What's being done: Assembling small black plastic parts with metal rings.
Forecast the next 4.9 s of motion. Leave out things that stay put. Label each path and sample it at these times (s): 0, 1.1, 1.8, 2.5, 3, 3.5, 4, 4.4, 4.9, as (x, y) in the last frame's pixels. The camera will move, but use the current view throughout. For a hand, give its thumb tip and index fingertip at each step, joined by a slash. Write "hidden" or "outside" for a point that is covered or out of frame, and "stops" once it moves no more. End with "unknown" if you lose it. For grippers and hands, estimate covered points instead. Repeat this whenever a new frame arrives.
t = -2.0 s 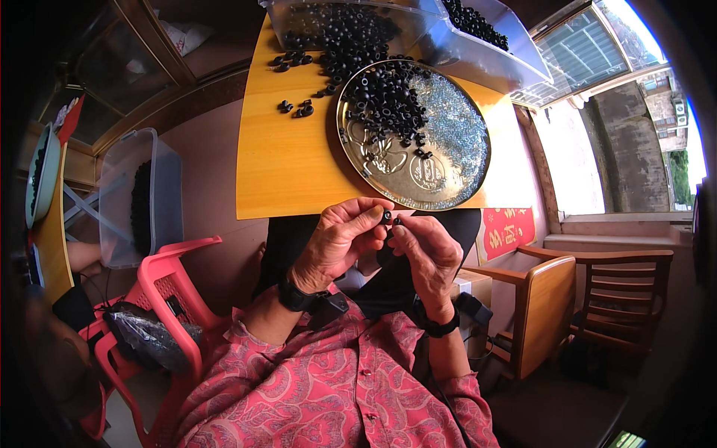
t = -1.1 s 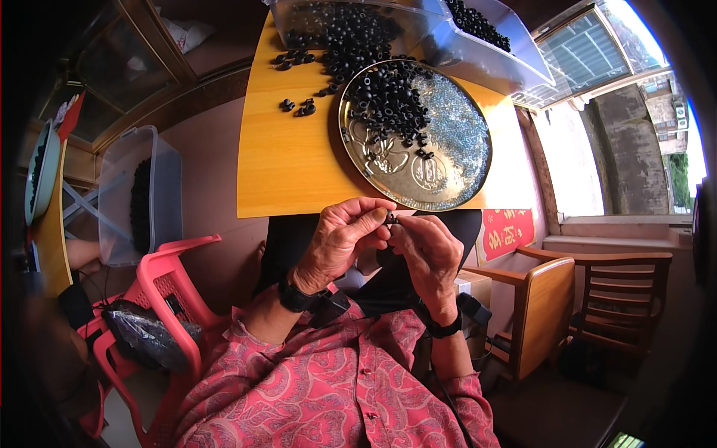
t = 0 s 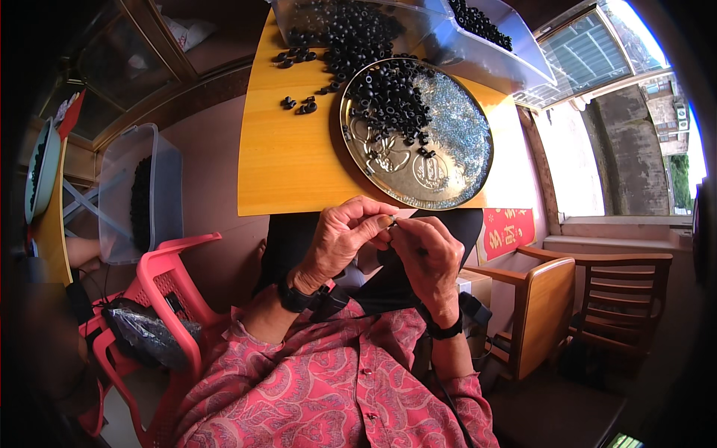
black plastic socket: (391, 223) (385, 224) hidden hidden hidden hidden hidden hidden (400, 174)
left hand: (387, 218)/(394, 212) (379, 218)/(383, 218) (402, 171)/(402, 172) (399, 167)/(399, 165) (401, 185)/(403, 179) (401, 199)/(404, 183) (401, 201)/(402, 187) (401, 178)/(408, 173) (397, 168)/(405, 163)
right hand: (397, 232)/(402, 221) (392, 236)/(397, 224) (401, 185)/(408, 181) (400, 177)/(406, 175) (422, 172)/(420, 162) (406, 175)/(391, 155) (408, 170)/(391, 164) (437, 171)/(426, 155) (407, 180)/(410, 169)

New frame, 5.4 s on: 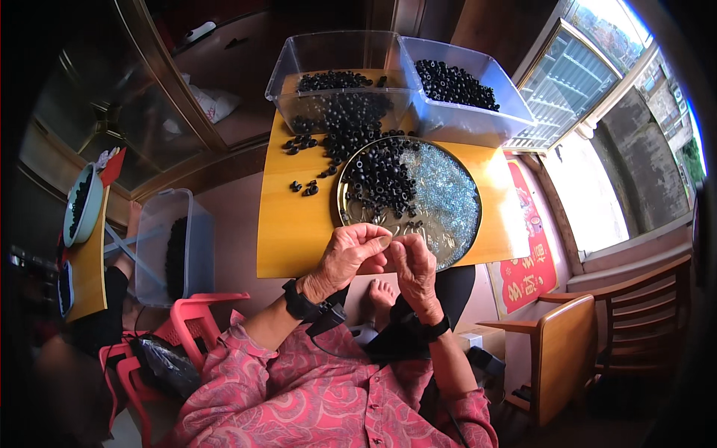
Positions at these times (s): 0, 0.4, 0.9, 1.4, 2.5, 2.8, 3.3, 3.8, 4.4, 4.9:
left hand: (386, 237)/(389, 235) (353, 88)/(356, 93) (306, 167)/(306, 165) (302, 190)/(303, 176) (377, 216)/(379, 209) (362, 209)/(365, 204) (408, 197)/(412, 190) (378, 202)/(379, 202) (376, 211)/(377, 205) (362, 223)/(369, 218)
right hand: (392, 245)/(396, 244) (391, 242)/(394, 242) (390, 240)/(390, 244) (390, 238)/(390, 241) (441, 232)/(441, 231) (439, 233)/(442, 231) (438, 234)/(441, 232) (437, 234)/(439, 232) (436, 236)/(439, 234) (411, 250)/(412, 245)

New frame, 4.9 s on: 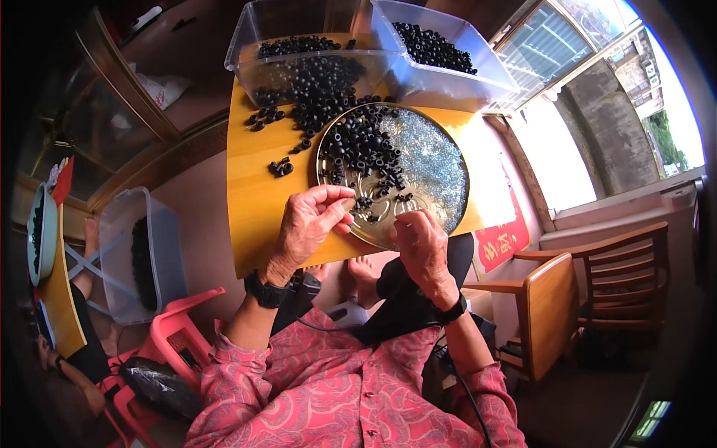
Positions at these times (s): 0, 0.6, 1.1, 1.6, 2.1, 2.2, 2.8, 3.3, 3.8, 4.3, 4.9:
black plastic socket: hidden hidden hidden (366, 240) (370, 240) (371, 240) (369, 270) (363, 251) (359, 245) (355, 241) (374, 242)
small black plastic insert: hidden hidden hidden hidden (372, 216) (372, 216) (372, 216) (372, 216) (374, 215) (375, 220) (381, 231)
left hand: (348, 202)/(353, 195) (356, 244)/(364, 239) (357, 246)/(364, 240) (357, 238)/(368, 228) (361, 238)/(371, 227) (360, 238)/(370, 227) (364, 264)/(373, 257) (354, 246)/(364, 240) (348, 241)/(360, 235) (344, 236)/(357, 230) (365, 241)/(376, 232)
right hand: (401, 225)/(403, 220) (433, 199)/(432, 192) (424, 197)/(427, 194) (408, 221)/(406, 207) (389, 243)/(392, 217) (386, 244)/(389, 218) (376, 267)/(374, 244) (388, 221)/(390, 213) (384, 222)/(382, 213) (382, 226)/(386, 217) (386, 242)/(385, 230)

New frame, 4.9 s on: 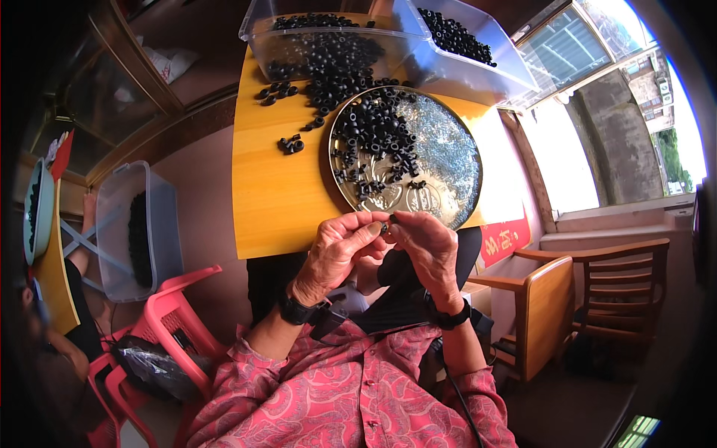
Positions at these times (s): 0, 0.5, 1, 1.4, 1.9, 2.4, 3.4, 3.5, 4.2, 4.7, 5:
left hand: (375, 227)/(387, 218) (375, 224)/(388, 215) (374, 223)/(385, 215) (374, 226)/(385, 217) (376, 225)/(384, 217) (376, 232)/(384, 221) (366, 232)/(373, 229) (368, 232)/(374, 229) (369, 227)/(376, 224) (392, 205)/(393, 204) (394, 202)/(393, 200)
right hand: (397, 229)/(396, 217) (399, 237)/(401, 223) (393, 240)/(396, 224) (391, 239)/(395, 224) (392, 237)/(394, 223) (390, 242)/(393, 228) (384, 248)/(384, 236) (384, 247)/(385, 236) (381, 242)/(386, 231) (396, 214)/(402, 210) (397, 213)/(402, 209)

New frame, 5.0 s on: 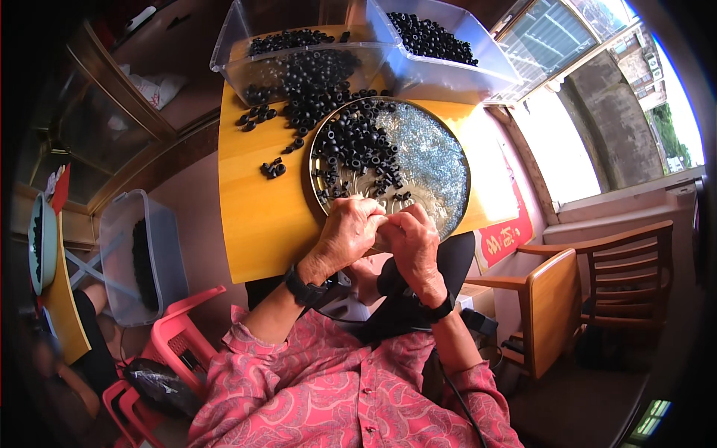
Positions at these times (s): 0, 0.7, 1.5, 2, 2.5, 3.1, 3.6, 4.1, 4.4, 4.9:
left hand: (380, 215)/(381, 213) (388, 237)/(390, 226) (390, 232)/(387, 211) (397, 229)/(393, 204) (393, 226)/(391, 201) (385, 212)/(394, 200) (382, 212)/(390, 200) (380, 219)/(389, 209) (379, 215)/(386, 203) (370, 202)/(380, 193)
right hand: (386, 225)/(390, 221) (406, 218)/(401, 198) (393, 201)/(372, 207) (389, 198)/(373, 202) (392, 192)/(375, 193) (405, 211)/(407, 202) (397, 216)/(400, 196) (401, 221)/(399, 199) (401, 212)/(407, 195) (401, 213)/(405, 198)

